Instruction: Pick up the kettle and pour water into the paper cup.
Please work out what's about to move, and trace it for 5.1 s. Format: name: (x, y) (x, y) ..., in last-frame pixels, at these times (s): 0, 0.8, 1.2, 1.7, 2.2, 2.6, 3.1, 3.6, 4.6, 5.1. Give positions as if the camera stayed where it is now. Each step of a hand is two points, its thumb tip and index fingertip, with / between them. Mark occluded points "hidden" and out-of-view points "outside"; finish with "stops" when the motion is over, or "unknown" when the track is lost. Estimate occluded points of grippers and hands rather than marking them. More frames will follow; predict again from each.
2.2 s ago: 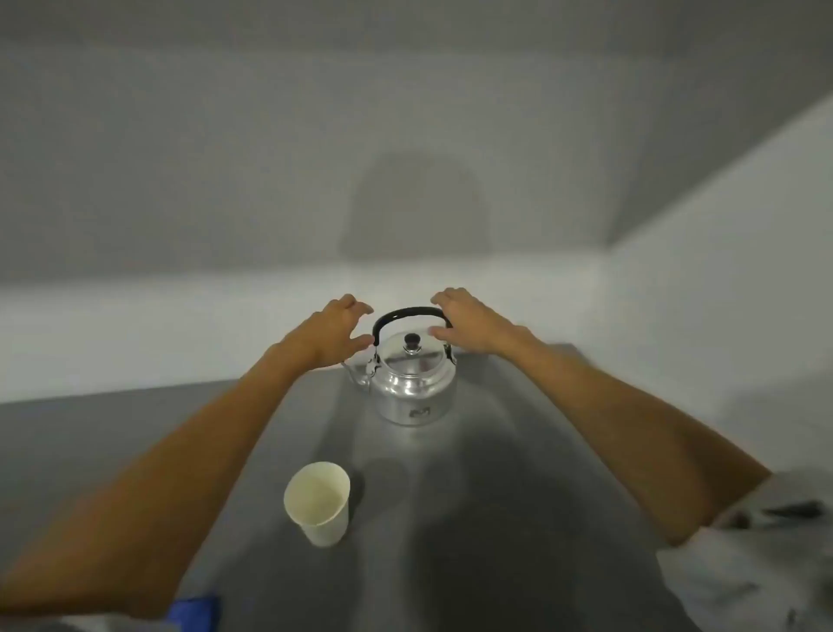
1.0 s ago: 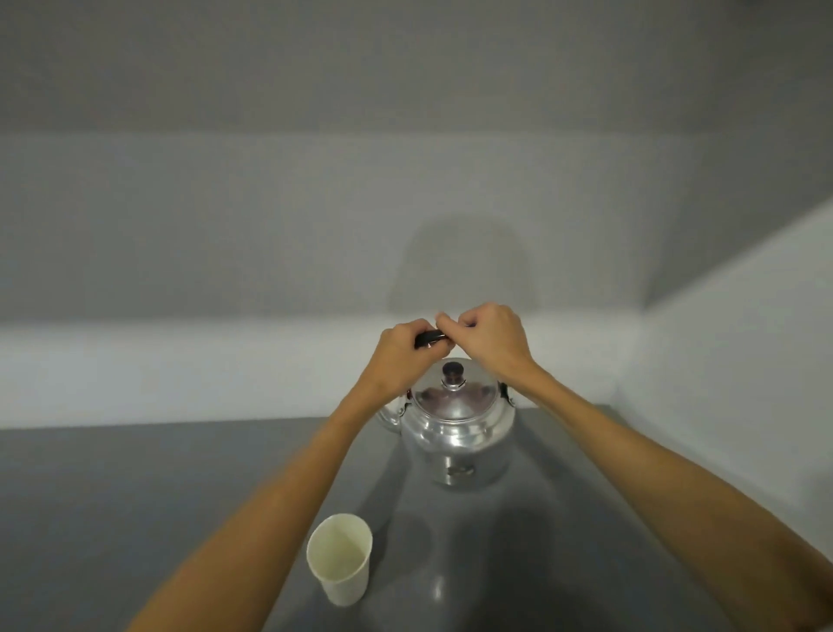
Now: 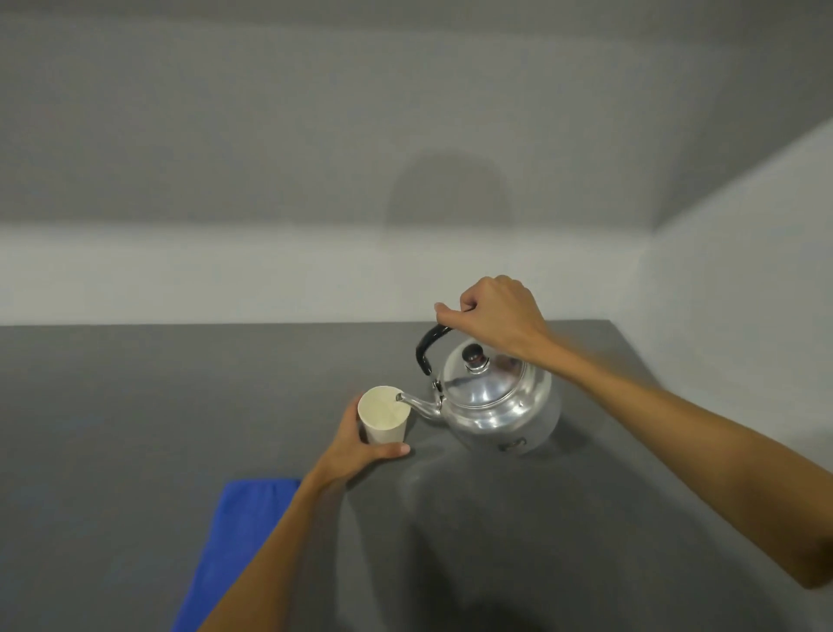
silver kettle with black handle: (496, 397) (501, 385) (507, 385) stops
right hand: (441, 308)/(487, 324) (443, 300)/(489, 309) (449, 300)/(496, 311) (448, 300)/(496, 308) (450, 296)/(496, 308) (448, 294)/(497, 303) stops

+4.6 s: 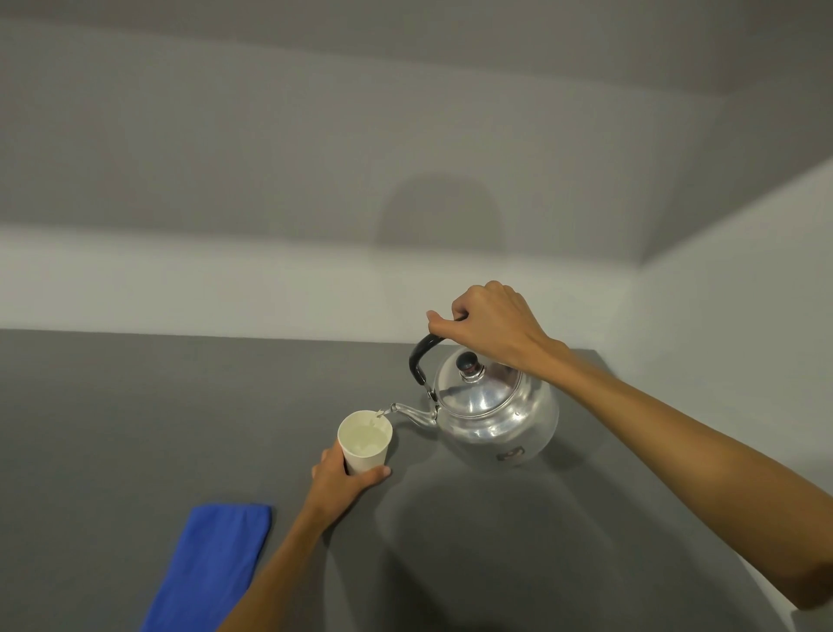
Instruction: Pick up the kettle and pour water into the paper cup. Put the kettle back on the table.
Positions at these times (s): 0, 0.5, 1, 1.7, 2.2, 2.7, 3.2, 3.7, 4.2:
silver kettle with black handle: (493, 410) (493, 412) (519, 420) (468, 425) (445, 385) (443, 367) (443, 365) (444, 363) (444, 355)
left hand: (391, 468)/(361, 437) (391, 468)/(362, 435) (393, 462)/(370, 398) (481, 326)/(485, 341) (445, 294)/(451, 319) (442, 284)/(449, 305) (441, 282)/(442, 306) (453, 278)/(446, 291) (381, 333)/(375, 333)
right hand: (433, 315)/(480, 326) (438, 316)/(485, 329) (517, 315)/(554, 345) (480, 330)/(504, 357) (458, 299)/(471, 325) (455, 287)/(466, 311) (456, 284)/(463, 310) (455, 278)/(459, 307) (420, 344)/(424, 350)

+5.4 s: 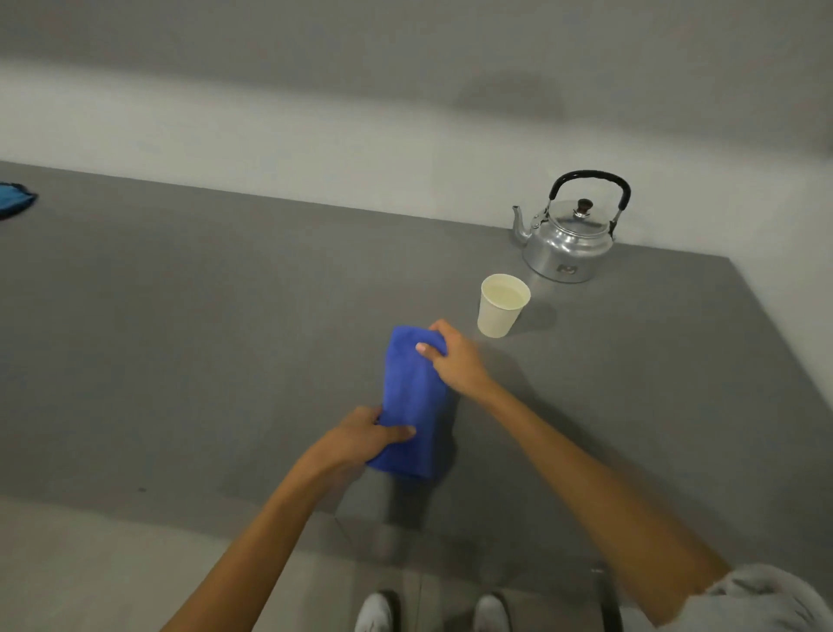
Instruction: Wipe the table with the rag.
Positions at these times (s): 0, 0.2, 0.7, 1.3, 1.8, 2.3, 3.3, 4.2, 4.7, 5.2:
folded blue rag: (411, 401) (449, 422) (444, 416) (508, 489) (473, 406) (591, 469) (607, 411) (596, 462) (592, 378) (657, 478)
left hand: (414, 428)/(406, 425) (442, 456)/(429, 454) (374, 390)/(374, 380) (378, 396)/(368, 370) stops
right hand: (419, 344)/(424, 344) (455, 363)/(463, 365) (422, 381)/(446, 352) (481, 452)/(492, 411) (450, 380)/(458, 344) (560, 435)/(571, 395) (581, 385)/(591, 353) (565, 434)/(563, 395) (566, 358)/(570, 326) (623, 447)/(622, 409)

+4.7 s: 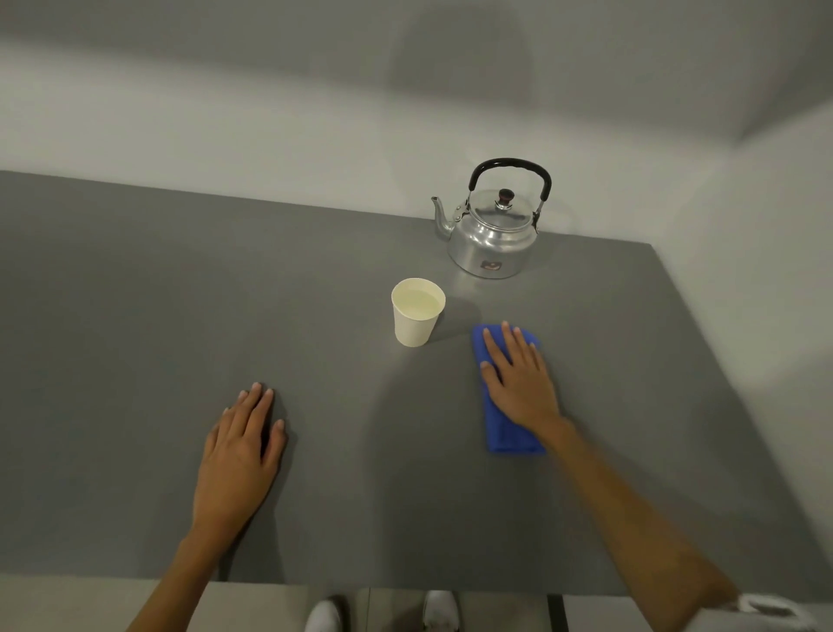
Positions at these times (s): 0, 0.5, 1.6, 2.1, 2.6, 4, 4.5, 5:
folded blue rag: (509, 388) (566, 497) (423, 436) (378, 447) (384, 513) (273, 385) (378, 492) (254, 413)
left hand: (279, 428)/(267, 395) (280, 428)/(268, 395) (277, 427)/(268, 396) (411, 421)/(384, 379) (421, 503)/(411, 452) (298, 365)/(274, 334) (411, 486)/(407, 436) (284, 393)/(268, 355)
right hand: (487, 364)/(491, 330) (538, 462)/(539, 419) (399, 404)/(407, 366) (438, 442)/(446, 402) stops

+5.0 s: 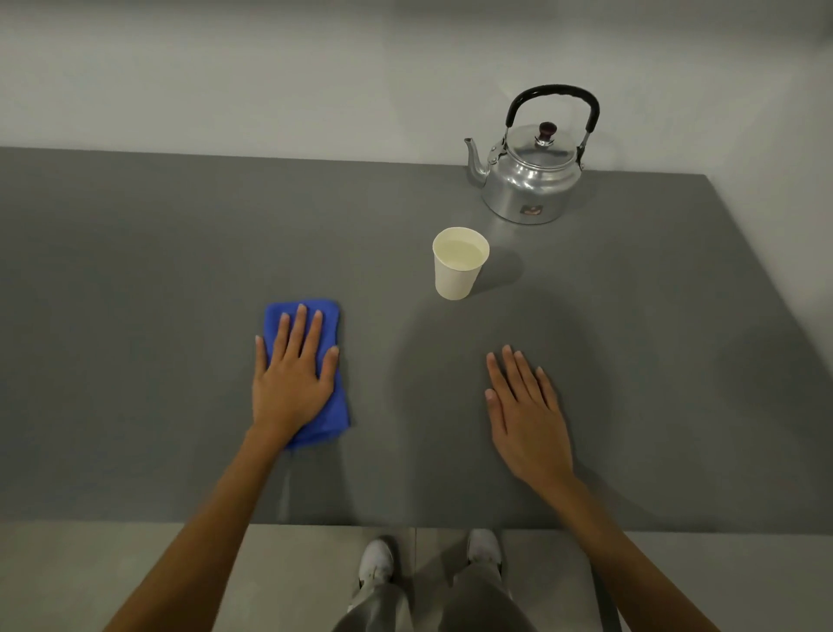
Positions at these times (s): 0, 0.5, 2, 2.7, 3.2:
folded blue rag: (306, 373) (370, 450) (341, 434) (315, 403) (317, 399)
left hand: (333, 351)/(313, 316) (401, 440)/(388, 387) (357, 451)/(324, 406) (296, 444)/(245, 449) (344, 435)/(304, 395)
right hand: (494, 392)/(499, 355) (495, 392)/(499, 356) (294, 373)/(299, 376) (287, 316)/(306, 307) (298, 362)/(290, 323)

